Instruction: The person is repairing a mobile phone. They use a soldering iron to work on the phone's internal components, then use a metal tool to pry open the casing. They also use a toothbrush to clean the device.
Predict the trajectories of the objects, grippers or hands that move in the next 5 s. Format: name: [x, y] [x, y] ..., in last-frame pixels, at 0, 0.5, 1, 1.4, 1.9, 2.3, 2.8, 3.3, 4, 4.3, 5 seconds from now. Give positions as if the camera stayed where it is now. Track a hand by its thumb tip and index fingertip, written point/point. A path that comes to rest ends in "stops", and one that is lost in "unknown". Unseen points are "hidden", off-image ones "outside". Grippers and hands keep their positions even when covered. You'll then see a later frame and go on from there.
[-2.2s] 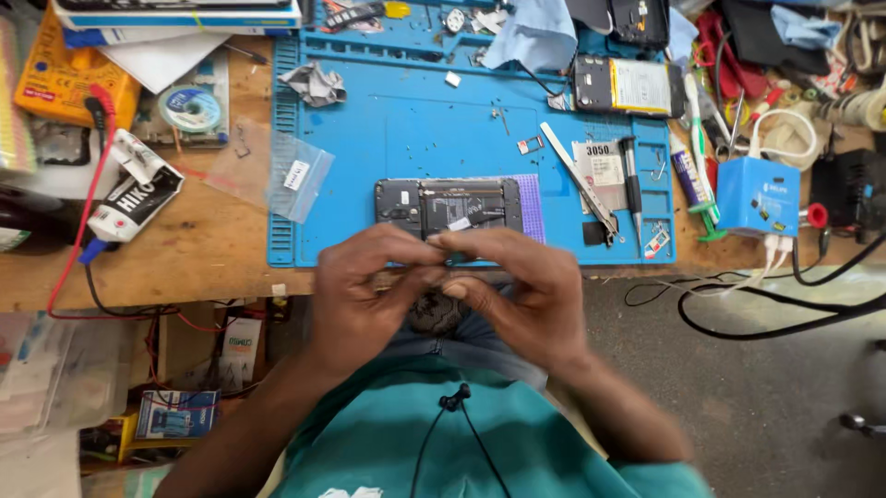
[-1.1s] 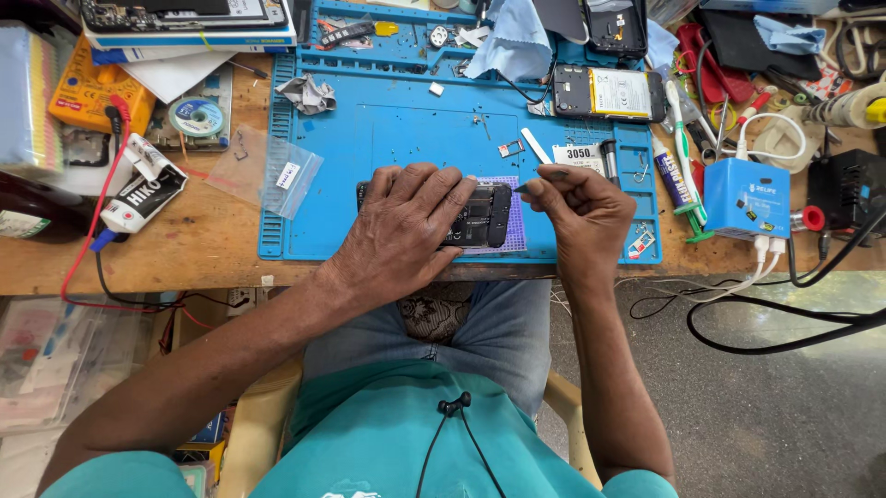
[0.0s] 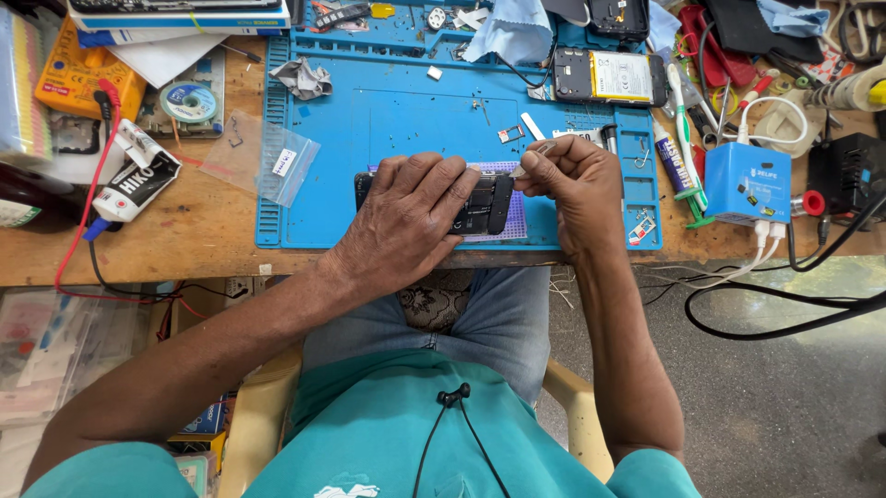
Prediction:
opened black smartphone: [433, 202] [435, 201] [440, 196] [439, 188] [442, 183] [398, 171] [403, 162] [440, 163] [442, 171] [447, 177] [453, 191]
small metal blade: [519, 172] [517, 170] [524, 161] [522, 146] [518, 155] [492, 139] [522, 152] [555, 166] stops
long silver scalpel tool: [534, 129] [534, 129] [534, 129] [534, 129] [534, 129] [534, 129] [534, 129] [534, 129] [613, 131] [612, 166] [646, 181]
small flat black piece: [577, 211] [577, 211] [577, 211] [577, 211] [577, 211] [577, 211] [577, 211] [577, 211] [603, 178] [540, 167] [590, 126]
black phone speaker cover: [500, 203] [502, 204] [505, 206] [501, 202] [501, 198] [453, 187] [456, 184] [491, 170] [498, 155] [500, 157] [504, 170]
left hand: [452, 242]/[472, 168] [453, 242]/[475, 171] [453, 233]/[483, 169] [455, 236]/[481, 161] [455, 229]/[495, 161] [436, 220]/[456, 152] [436, 214]/[456, 145] [487, 208]/[497, 136] [494, 194]/[472, 132] [487, 211]/[490, 116] [580, 131]/[574, 120]
right hand: [527, 155]/[531, 152] [523, 160]/[530, 152] [519, 159]/[522, 156] [515, 154]/[516, 148] [517, 148]/[508, 126] [475, 136]/[466, 117] [510, 158]/[518, 122] outside [609, 152]/[625, 106] [584, 168]/[608, 158] [627, 175]/[627, 162]

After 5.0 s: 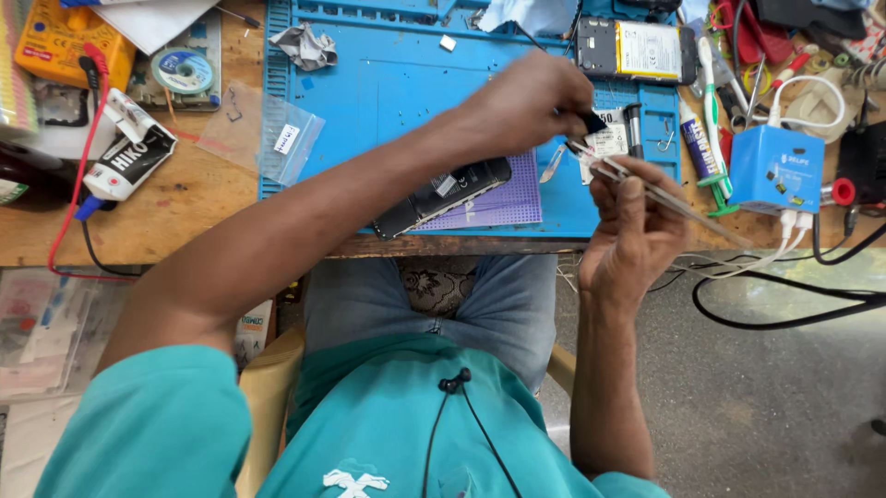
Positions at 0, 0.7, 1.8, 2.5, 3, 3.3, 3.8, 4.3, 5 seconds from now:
opened black smartphone: [442, 190] [441, 180] [443, 178] [446, 176] [441, 176] [430, 170] [429, 171] [434, 165] [438, 163]
long silver scalpel tool: [653, 194] [554, 246] [544, 251] [533, 260] [545, 272] [609, 253] [609, 238] [642, 163] [651, 147]
small flat black piece: [591, 122] [562, 144] stops
left hand: [581, 127]/[574, 115] [458, 215]/[482, 137] [458, 207]/[482, 139] [460, 211]/[484, 140] [455, 210]/[474, 121] [470, 219]/[483, 123] [479, 212]/[482, 137] [479, 212]/[500, 122] [480, 209]/[508, 133]
right hand: [630, 179]/[630, 164] [523, 215]/[522, 200] [520, 222]/[521, 205] [513, 224]/[515, 208] [526, 229]/[531, 217] [564, 231]/[575, 213] [557, 212]/[568, 195] [589, 149]/[584, 143] [596, 144]/[591, 137]

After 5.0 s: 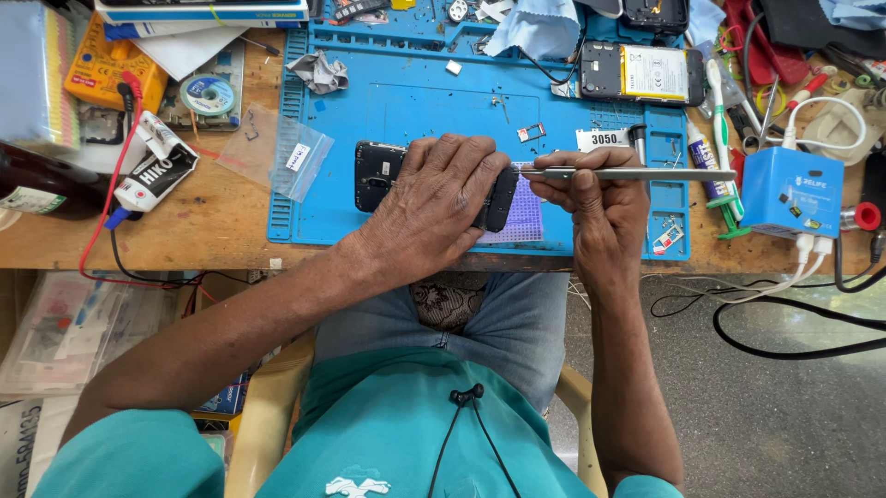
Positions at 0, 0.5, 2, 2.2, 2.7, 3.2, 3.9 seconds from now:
long silver scalpel tool: [630, 174] [625, 143] [592, 141] [611, 141] [650, 137] [568, 145] [516, 318]
black phone speaker cover: [503, 198] [502, 201] [503, 202] [504, 202] [504, 194] [524, 200] [512, 232]
left hand: [476, 230]/[500, 157] [478, 230]/[504, 162] [479, 219]/[513, 169] [479, 217]/[513, 169] [478, 225]/[512, 158] [477, 216]/[522, 151] [498, 223]/[504, 195]
right hand: [585, 168]/[581, 162] [590, 146]/[579, 148] [574, 138]/[559, 144] [573, 147]/[560, 147] [621, 137]/[611, 120] [531, 191]/[538, 196] [521, 255]/[521, 254]

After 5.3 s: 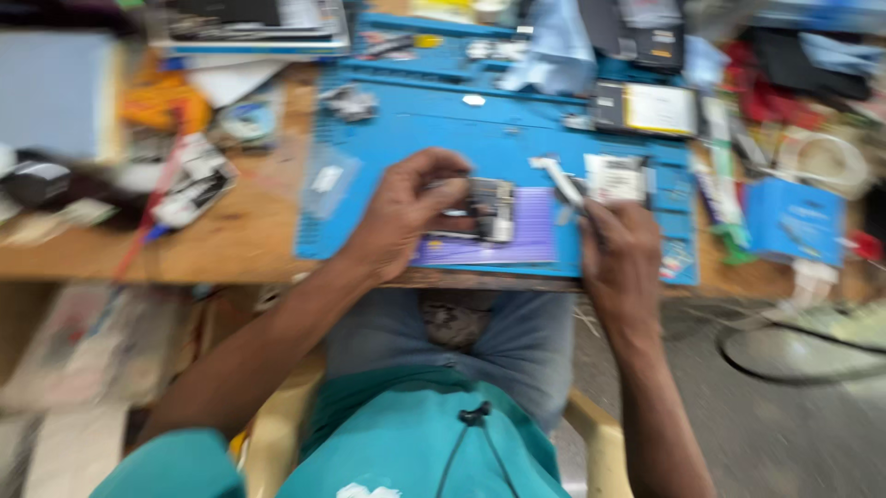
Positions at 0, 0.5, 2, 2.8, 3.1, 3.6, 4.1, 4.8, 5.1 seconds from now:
opened black smartphone: [446, 208] [446, 208] [446, 208] [446, 208] [446, 208] [449, 198] [454, 191] [454, 205] [458, 175]
black phone speaker cover: [454, 194] [423, 220] [463, 227] [435, 138] [447, 129] stops
green and white toothbrush: [720, 173] [728, 164] [562, 230] [620, 224] [626, 238] [594, 245] [608, 246] [575, 285] [599, 276]
left hand: [457, 184]/[464, 174] [404, 189]/[415, 190] [467, 194]/[488, 197] [450, 114]/[455, 112] [465, 142]/[464, 125] [466, 239]/[484, 169] [463, 235]/[488, 152] [461, 257]/[503, 175] [466, 226]/[496, 111]
right hand: [582, 220]/[587, 198] [735, 197]/[740, 176] [525, 231]/[500, 207] [605, 219]/[609, 181] [614, 239]/[617, 203] [555, 237]/[532, 210] [590, 250]/[594, 212] [536, 244]/[539, 208] [566, 266]/[561, 249]

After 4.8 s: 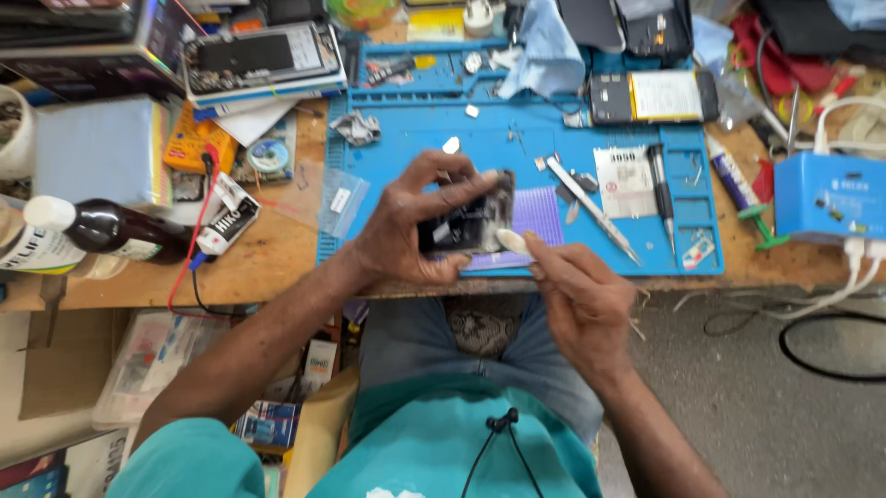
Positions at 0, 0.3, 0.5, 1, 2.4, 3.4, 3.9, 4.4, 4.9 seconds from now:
opened black smartphone: [454, 219] [452, 191] [478, 191] [472, 200] [425, 219] [443, 204] [452, 202] [426, 195] [428, 195]
green and white toothbrush: [570, 284] [595, 272] [600, 259] [625, 245] [598, 244] [605, 234] [614, 213] [656, 221] [570, 174]
left hand: [466, 266]/[494, 186] [466, 237]/[478, 129] [496, 233]/[484, 126] [497, 214]/[488, 184] [486, 224]/[482, 210] [481, 211]/[470, 179] [487, 209]/[474, 175] [475, 200]/[458, 175] [440, 170]/[423, 142]
right hand: [537, 248]/[532, 213] [568, 266]/[560, 250] [576, 238]/[577, 200] [586, 229]/[591, 193] [563, 233]/[555, 202] [564, 208]/[560, 179] [583, 200]/[580, 171] [589, 201]/[578, 167] [531, 179]/[528, 146]

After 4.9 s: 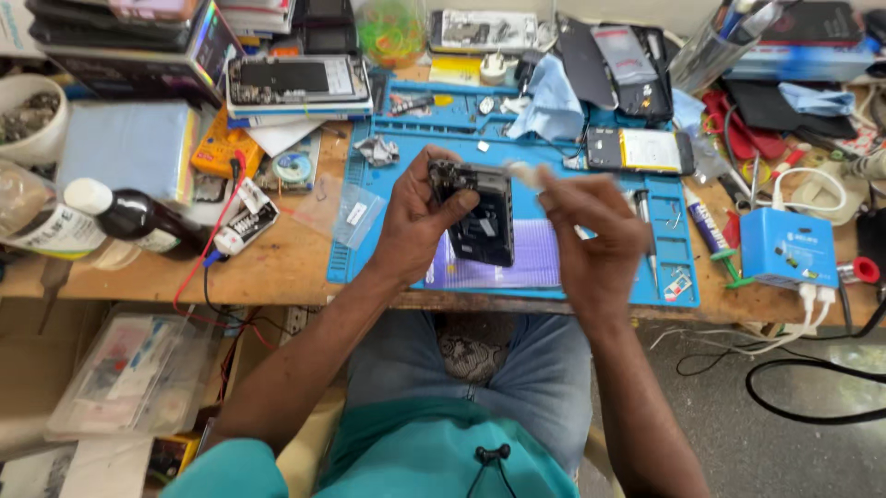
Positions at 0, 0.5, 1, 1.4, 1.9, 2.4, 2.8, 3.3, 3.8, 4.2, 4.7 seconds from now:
opened black smartphone: [478, 213] [483, 242] [496, 258] [501, 267] [489, 256] [314, 304] stops
green and white toothbrush: [581, 210] [572, 244] [669, 253] [634, 253] [670, 357] [425, 280] [167, 233] [77, 190] [91, 190] [91, 195] [73, 212]
clear RELIFE pump bottle: [44, 221] [44, 221] [44, 221] [44, 221] [44, 221] [44, 221] [52, 212] [19, 224] [17, 227] [30, 222] [31, 223]
left hand: [472, 197]/[458, 173] [480, 201]/[489, 183] [522, 229]/[516, 211] [520, 231]/[518, 212] [523, 264]/[540, 226] [106, 236]/outside outside outside outside outside outside
right hand: [548, 211]/[549, 184] [538, 227]/[536, 199] [586, 233]/[577, 210] [599, 234]/[591, 214] [681, 332]/[689, 296] [424, 267]/[414, 213] [140, 234]/[99, 146] [26, 193]/[3, 123] [24, 178]/[4, 139] [29, 189]/[11, 136] [9, 206]/outside

